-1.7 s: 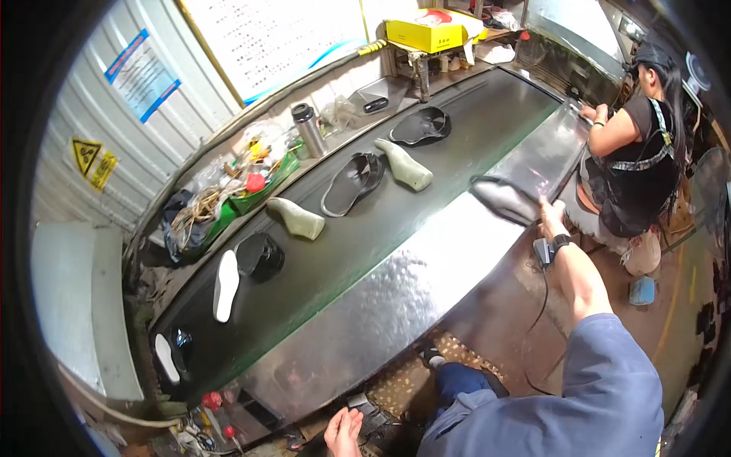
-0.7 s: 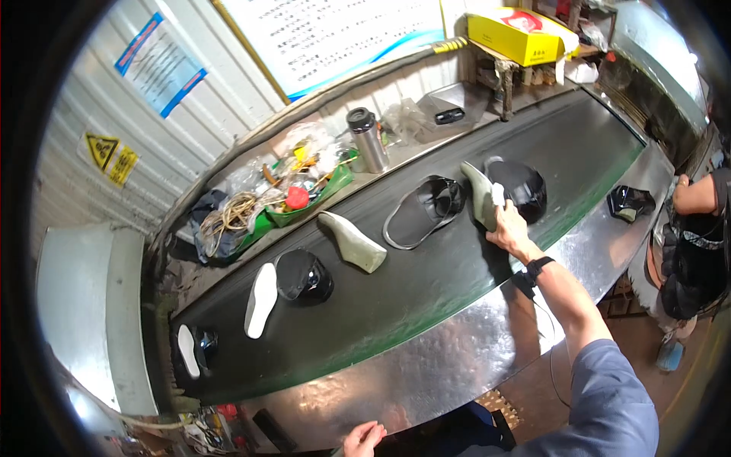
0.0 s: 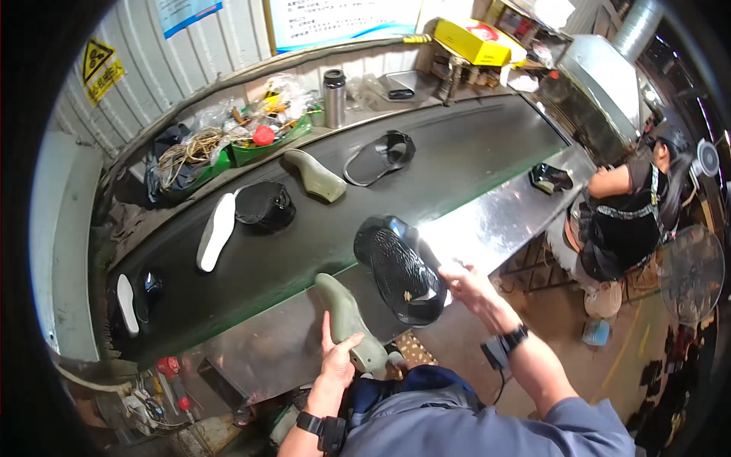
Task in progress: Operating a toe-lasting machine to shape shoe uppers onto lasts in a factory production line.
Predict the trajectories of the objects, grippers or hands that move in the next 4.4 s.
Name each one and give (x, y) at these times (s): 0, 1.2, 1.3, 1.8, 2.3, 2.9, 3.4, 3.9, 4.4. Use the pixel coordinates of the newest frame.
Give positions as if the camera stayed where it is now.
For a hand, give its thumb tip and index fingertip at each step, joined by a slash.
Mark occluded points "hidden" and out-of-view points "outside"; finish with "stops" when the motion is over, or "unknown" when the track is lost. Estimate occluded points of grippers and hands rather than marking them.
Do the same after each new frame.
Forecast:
black glossy shoe upper: (401, 271) (340, 323) (345, 322) (351, 337) (324, 359) outside outside hidden hidden
green shoe last: (349, 324) (373, 346) (374, 346) (381, 354) (365, 371) outside outside outside outside
left hand: (361, 337)/(334, 310) (303, 283)/(300, 288) (310, 282)/(305, 289) (327, 302)/(311, 304) (275, 328)/(270, 337) outside unknown
right hand: (445, 277)/(446, 266) (374, 367)/(378, 332) (373, 365)/(381, 323) (383, 371)/(380, 333) (378, 385)/(352, 340) outside outside outside outside

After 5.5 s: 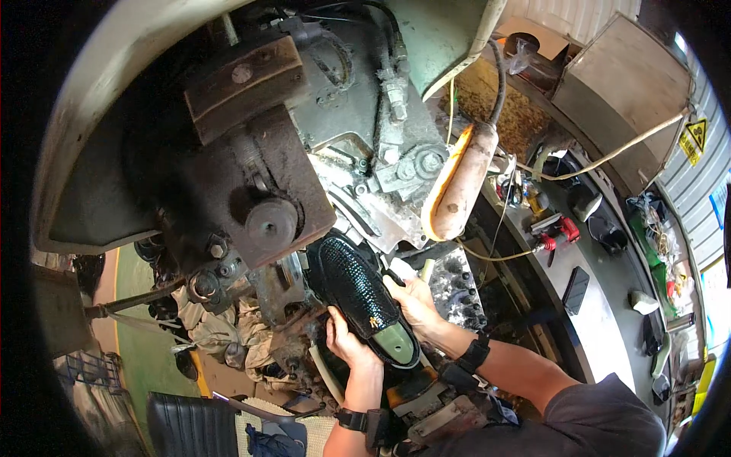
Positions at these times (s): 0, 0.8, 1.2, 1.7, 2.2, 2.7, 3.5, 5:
black loafer on a green last: hidden hidden hidden hidden hidden (317, 452) (595, 392) outside
black glossy shoe upper: (660, 390) (660, 390) (660, 390) (660, 390) (660, 390) (660, 390) (660, 390) (676, 395)
left hand: (330, 309)/(341, 301) (324, 309)/(343, 294) (386, 374)/(382, 365) (345, 412)/(344, 408) (374, 394)/(367, 383) (238, 449)/(242, 421) (604, 342)/(600, 336) (591, 383)/(604, 362)
right hand: (385, 281)/(380, 273) (387, 280)/(379, 280) (453, 293)/(451, 294) (507, 293)/(500, 291) (506, 312)/(497, 311) (467, 453)/(461, 425) (591, 445)/(610, 413) (661, 397)/(659, 403)

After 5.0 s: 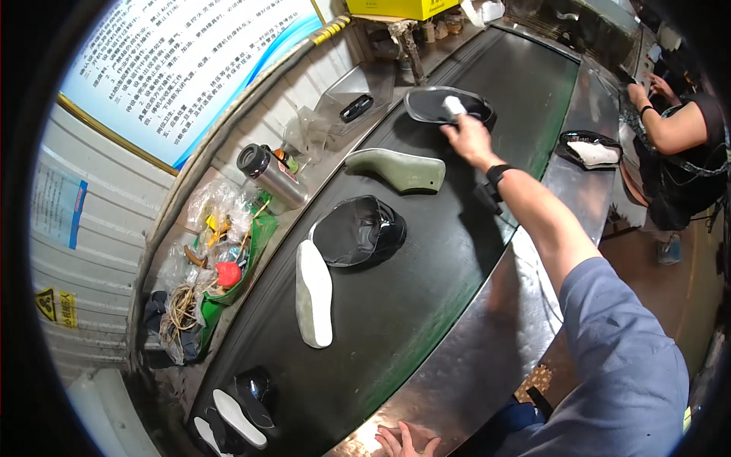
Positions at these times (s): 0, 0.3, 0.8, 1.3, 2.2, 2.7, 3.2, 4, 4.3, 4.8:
black glossy shoe upper: (449, 107) (462, 156) (509, 377) (485, 376) (441, 452) (428, 436) outside outside outside (434, 442)
green shoe last: (400, 170) (411, 174) (441, 382) (414, 411) (403, 426) (465, 434) (454, 455) outside outside (477, 438)
left hand: (438, 441)/(402, 423) (441, 438)/(403, 420) (428, 395)/(448, 376) (425, 421)/(397, 414) (388, 440)/(398, 428) (375, 415)/(378, 410) outside/(388, 437) outside outside (386, 427)/(393, 414)
right hand: (445, 129)/(456, 124) (440, 207)/(433, 179) (478, 420)/(492, 384) (495, 375)/(501, 354) (504, 455)/(500, 455) (489, 454)/(488, 453) outside/(473, 452) outside outside (501, 448)/(496, 444)

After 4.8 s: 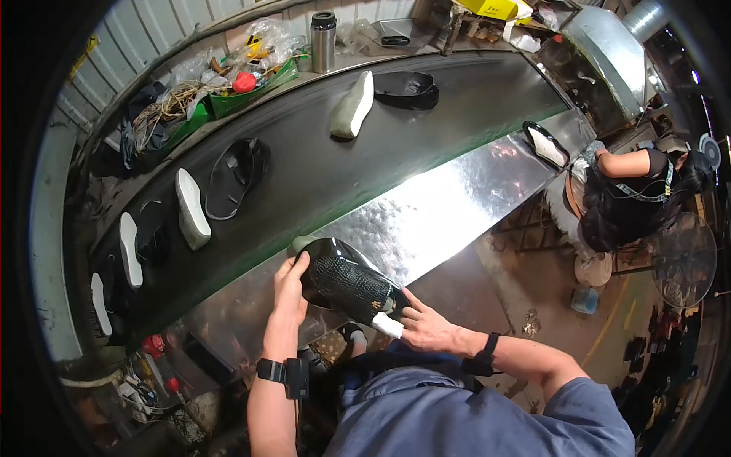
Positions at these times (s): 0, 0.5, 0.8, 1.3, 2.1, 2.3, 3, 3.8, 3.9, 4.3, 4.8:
black glossy shoe upper: (348, 283) (352, 284) (361, 284) (305, 378) hidden hidden hidden outside stops
green shoe last: (386, 306) (392, 307) (395, 307) (365, 389) outside outside outside outside stops
left hand: (306, 254)/(315, 251) (299, 258)/(299, 262) (328, 254)/(311, 261) (251, 333)/(246, 340) outside outside outside outside outside outside outside
right hand: (405, 335)/(401, 328) (393, 329)/(391, 282) (394, 327)/(386, 288) (320, 335)/(327, 315) outside outside outside outside outside outside outside

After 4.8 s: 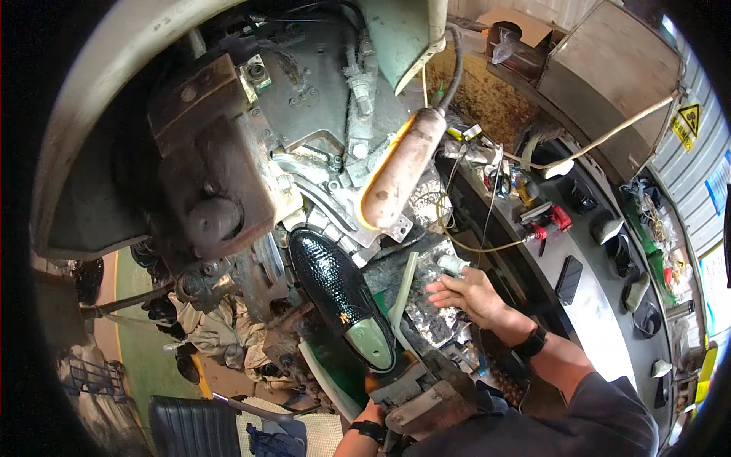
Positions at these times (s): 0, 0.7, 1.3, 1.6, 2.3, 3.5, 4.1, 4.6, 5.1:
black glossy shoe upper: hidden outside (612, 385) (657, 376) (624, 418) (655, 424) stops
green shoe last: hidden outside (625, 421) (653, 408) (640, 423) (663, 417) stops
black glossy shoe upper: (662, 392) (662, 392) (662, 392) (662, 392) (662, 392) (660, 393) (631, 392) (626, 370) (619, 360)
green shoe last: (661, 368) (661, 368) (661, 368) (661, 368) (661, 368) (667, 371) (633, 371) (617, 340) (641, 348)
left hand: (381, 368)/(383, 360) (229, 448)/(231, 418) (631, 364)/(621, 331) (674, 353)/(671, 340) (621, 391)/(619, 374) (599, 396)/(615, 385) (620, 362)/(615, 375) (611, 345)/(605, 331) (639, 351)/(634, 357)
right hand: (445, 275)/(443, 280) outside/(410, 439) (573, 432)/(605, 384) (616, 422)/(638, 385) (628, 433)/(624, 430) (651, 373)/(656, 381) (623, 382)/(619, 390) (627, 395)/(628, 397) (625, 375)/(634, 369)

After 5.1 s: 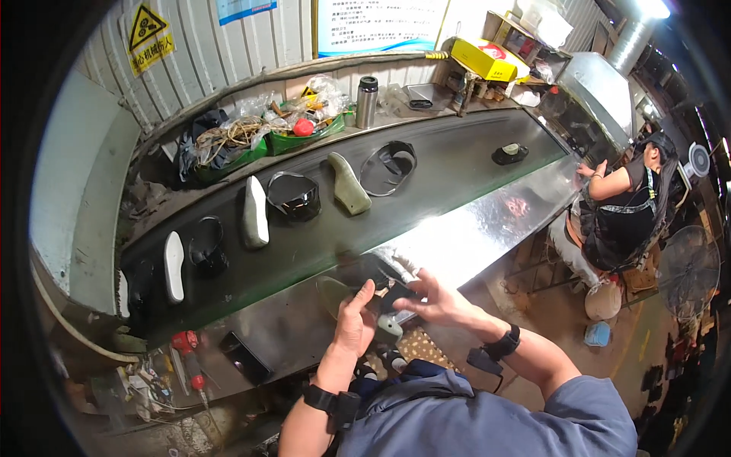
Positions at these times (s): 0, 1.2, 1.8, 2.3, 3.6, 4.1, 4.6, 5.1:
black glossy shoe upper: (377, 286) (349, 308) (356, 310) (357, 327) outside outside outside outside
green shoe last: (356, 306) (382, 300) (387, 327) (391, 333) outside outside outside outside
left hand: (367, 285)/(379, 277) (288, 282)/(326, 275) (322, 275)/(314, 276) (339, 291)/(318, 295) unknown
right hand: (400, 304)/(401, 270) (402, 344)/(396, 331) (388, 352)/(392, 308) (390, 351)/(386, 318) outside outside outside outside

